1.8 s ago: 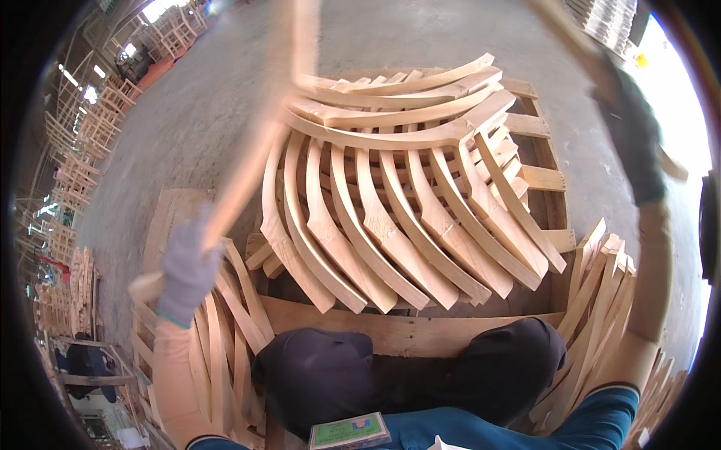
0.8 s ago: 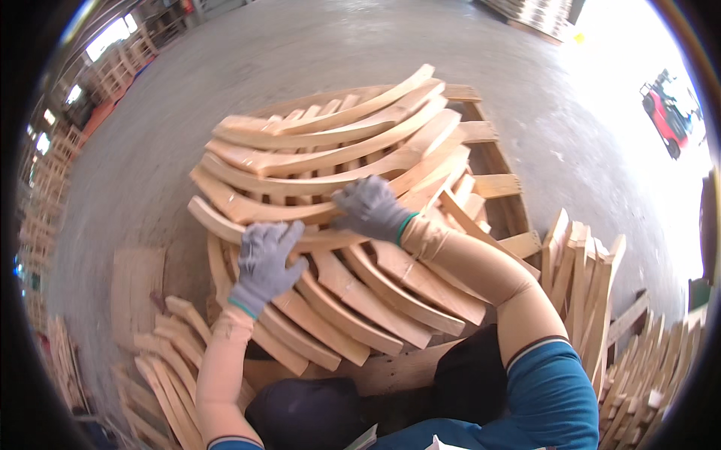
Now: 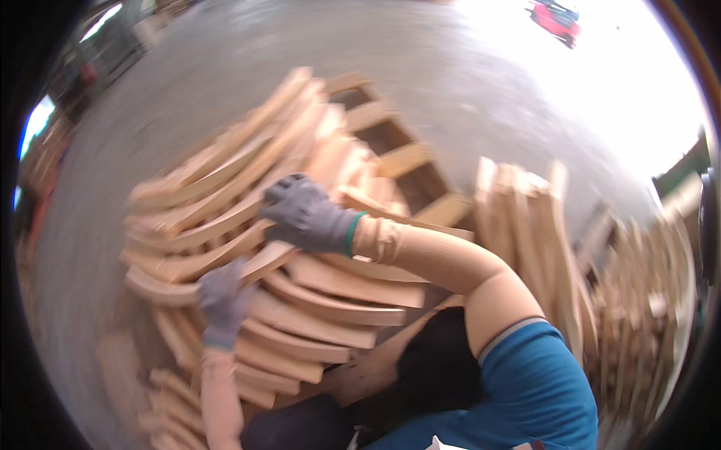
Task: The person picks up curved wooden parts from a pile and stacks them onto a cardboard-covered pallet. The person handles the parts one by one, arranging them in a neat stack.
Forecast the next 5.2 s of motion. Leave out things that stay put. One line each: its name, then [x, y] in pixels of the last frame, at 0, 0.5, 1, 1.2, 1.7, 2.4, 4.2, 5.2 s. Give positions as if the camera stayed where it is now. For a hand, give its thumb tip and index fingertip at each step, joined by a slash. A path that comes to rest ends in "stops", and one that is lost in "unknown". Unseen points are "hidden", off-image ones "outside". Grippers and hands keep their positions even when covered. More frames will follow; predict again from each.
curved wooden part: [254, 234] [216, 251] stops
curved wooden part: [265, 261] [219, 283] stops
curved wooden part: hidden hidden hidden [466, 83] [203, 137] [270, 293] [250, 299] [250, 299]
curved wooden part: hidden hidden [214, 447] outside [210, 405] [271, 361] [254, 340] [254, 340]
curved wooden part: hidden hidden hidden hidden hidden hidden [477, 118] [306, 345]
curved wooden part: hidden hidden hidden hidden hidden hidden outside [284, 378]
left hand: [252, 285]/[242, 262] [182, 327]/[146, 311] [207, 433]/[204, 440] [180, 440]/[182, 441] [200, 437]/[185, 422] [260, 377]/[253, 352] unknown
right hand: [271, 236]/[271, 221] [486, 193]/[484, 187] [468, 144]/[462, 133] [410, 101]/[401, 78] [191, 177]/[144, 133] [241, 329]/[216, 305] [458, 101]/[436, 73] [287, 363]/[255, 358]

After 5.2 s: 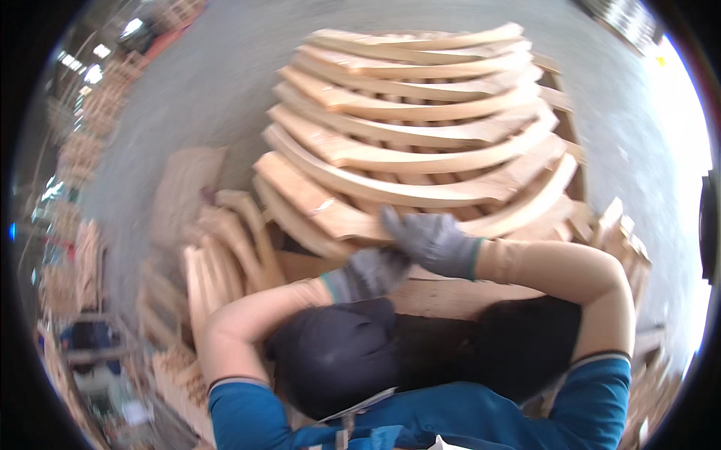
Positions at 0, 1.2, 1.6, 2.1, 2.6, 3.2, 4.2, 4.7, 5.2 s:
curved wooden part: [434, 231] [416, 228] stops
curved wooden part: [360, 261] [389, 272] [393, 270] [381, 281] [383, 285] [369, 281] stops
curved wooden part: hidden hidden hidden hidden hidden [176, 289] [147, 202] [467, 59] [501, 63]
curved wooden part: hidden hidden hidden hidden hidden hidden [620, 314] [628, 305] [574, 108]
left hand: [390, 273]/[400, 258] [271, 212]/[270, 200] [276, 210]/[272, 197] [281, 219]/[263, 197] [265, 221]/[259, 214] [194, 266]/[177, 257] [145, 237]/[156, 230] [412, 143]/[403, 114] [458, 115]/[455, 120]
right hand: [403, 236]/[382, 212] [484, 284]/[466, 251] [494, 282]/[478, 235] [558, 159]/[549, 152] [559, 154]/[555, 147] [620, 203]/[615, 205] [610, 304]/[605, 307] [623, 303]/[619, 307] [581, 143]/[588, 138]

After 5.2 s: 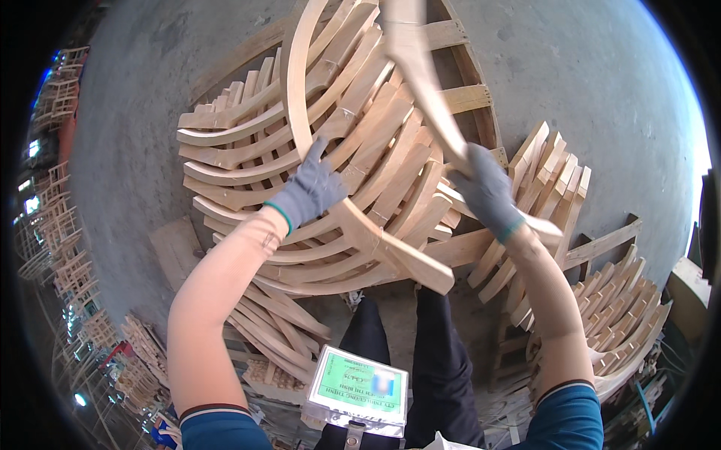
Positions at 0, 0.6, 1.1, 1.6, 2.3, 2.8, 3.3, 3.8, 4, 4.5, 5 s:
curved wooden part: [327, 191] [328, 155] [341, 158] [305, 205] stops
curved wooden part: [445, 129] [372, 138] [377, 148] stops
curved wooden part: hidden hidden hidden hidden [582, 289] [570, 348] [311, 190] [347, 173] [326, 179] stops
curved wooden part: hidden hidden hidden hidden [261, 348] [262, 326] [203, 343] [246, 317] [276, 263] [305, 199] [300, 185]
left hand: [328, 188]/[329, 190] [339, 150]/[347, 148] [344, 163]/[319, 138] [284, 205]/[272, 191] [244, 334]/[242, 335] [248, 326]/[251, 319] [230, 361]/[227, 350] [262, 323]/[264, 314] [291, 272]/[296, 266] [322, 207]/[327, 200] [308, 191]/[297, 175]
right hand: [453, 174]/[466, 158] [380, 162]/[393, 142] [412, 197]/[413, 174] [519, 204]/[530, 197] [587, 256]/[583, 260] [591, 267]/[588, 249] [323, 203]/[335, 183] [336, 172]/[348, 154] [332, 182]/[349, 155] [491, 222]/[498, 212] [496, 274]/[505, 274]

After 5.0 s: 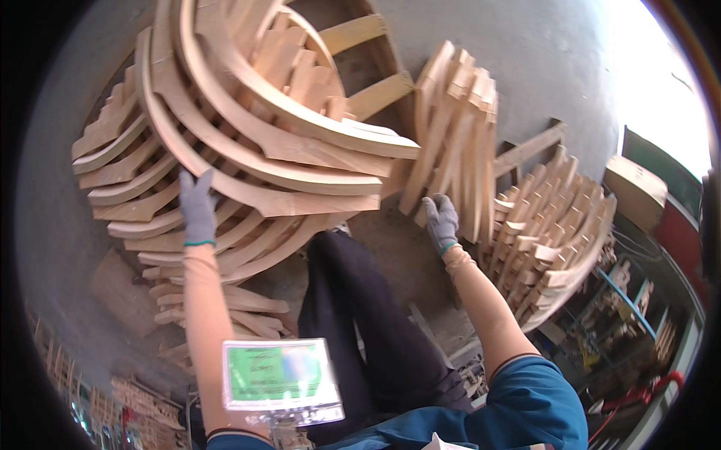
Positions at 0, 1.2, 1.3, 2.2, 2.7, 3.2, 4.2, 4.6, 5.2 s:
curved wooden part: hidden [475, 190] [503, 200] [185, 197] stops
curved wooden part: hidden [224, 345] [228, 342] [180, 361] [168, 310] [165, 216] [172, 217] stops
curved wooden part: hidden hidden hidden hidden hidden hidden [465, 165] [260, 237] [161, 249]
curved wooden part: hidden hidden hidden hidden hidden hidden [194, 322] [207, 300] [195, 356]
left hand: [207, 172]/[193, 160] [233, 353]/[230, 348] [224, 344]/[216, 342] [207, 375]/[199, 366] [183, 310]/[184, 300] [174, 223]/[178, 220] [178, 305]/[168, 309] [198, 299]/[202, 297] [194, 371]/[180, 360]
right hand: [426, 197]/[435, 194] [486, 157]/[479, 150] [506, 141]/[495, 134] [186, 200]/[177, 162] [217, 183]/[222, 155] [444, 170]/[443, 164] [482, 148]/[469, 132] [276, 178]/[286, 144] [159, 225]/[151, 193]

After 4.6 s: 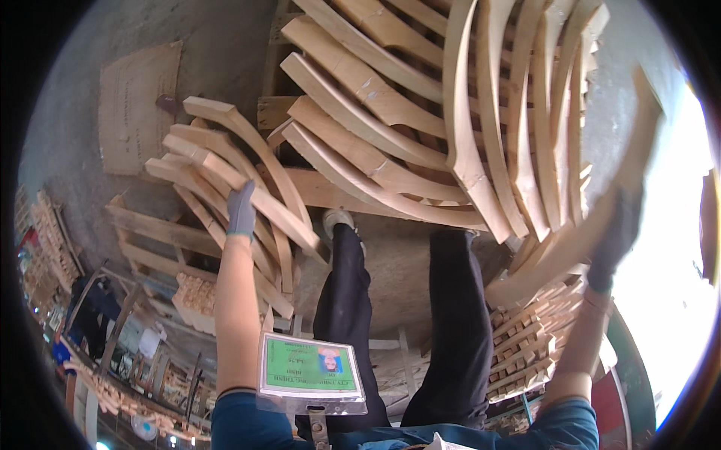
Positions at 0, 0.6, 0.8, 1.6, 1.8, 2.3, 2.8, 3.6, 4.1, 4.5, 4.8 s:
curved wooden part: [608, 214] [419, 87] [417, 60] stops
curved wooden part: [250, 193] [204, 259] [214, 209] [367, 55] [396, 58] [387, 108] stops
curved wooden part: hidden hidden hidden hidden hidden hidden hidden [609, 256] [334, 103] [325, 96] [332, 68]
curved wooden part: hidden hidden hidden hidden hidden hidden [244, 266] [227, 256] [161, 292] [155, 241] [198, 138]
left hand: [246, 183]/[245, 185] [194, 281]/[184, 250] [203, 216]/[215, 193] [358, 30]/[344, 10] [383, 39]/[368, 28] [289, 80]/[283, 60] [238, 221]/[220, 221] [209, 242]/[214, 239] [177, 306]/[163, 289] [158, 239]/[160, 217] [208, 136]/[218, 129]
right hand: [612, 190]/[614, 176] [393, 61]/[428, 32] [451, 85]/[458, 75] [464, 214]/[455, 205] [470, 215]/[457, 207] [542, 240]/[538, 238] [546, 216]/[542, 214] [616, 233]/[610, 223] [303, 53]/[348, 45] [311, 66]/[336, 79] [372, 204]/[367, 183]

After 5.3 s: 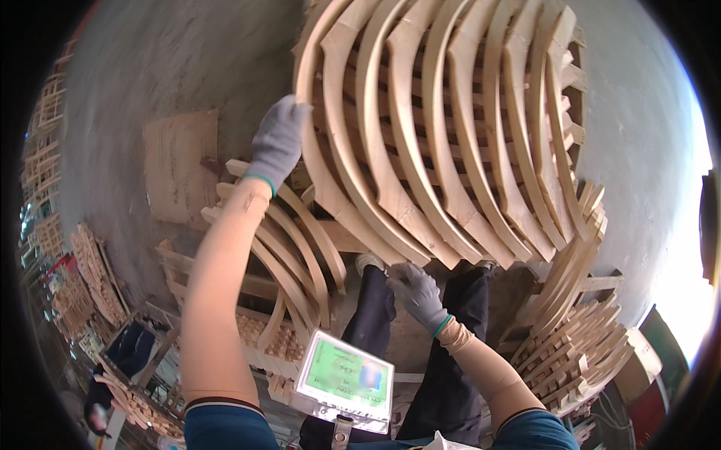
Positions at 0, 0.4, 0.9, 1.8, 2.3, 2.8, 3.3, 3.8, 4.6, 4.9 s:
curved wooden part: [306, 129] [296, 124] [318, 177] stops
curved wooden part: hidden hidden hidden [574, 282] [641, 239] [519, 29] [462, 17] [465, 20] [482, 23] [482, 23]
curved wooden part: hidden hidden hidden [279, 279] [273, 258] [264, 265] [427, 76] [450, 46] stops
left hand: [302, 123]/[304, 105] [292, 135]/[294, 138] [290, 175]/[280, 163] [289, 260]/[272, 257] [265, 254]/[266, 251] [266, 291]/[254, 273] [445, 91]/[455, 86] [455, 54]/[463, 32] [352, 129]/[336, 103] [272, 242]/[267, 235]
right hand: [393, 282]/[397, 269] [456, 301]/[456, 296] [547, 284]/[550, 282] [590, 276]/[584, 278] [623, 227]/[629, 223] [525, 47]/[522, 26] [468, 27]/[457, 9] [471, 25]/[463, 19] [519, 44]/[519, 24] [595, 131]/[601, 116]

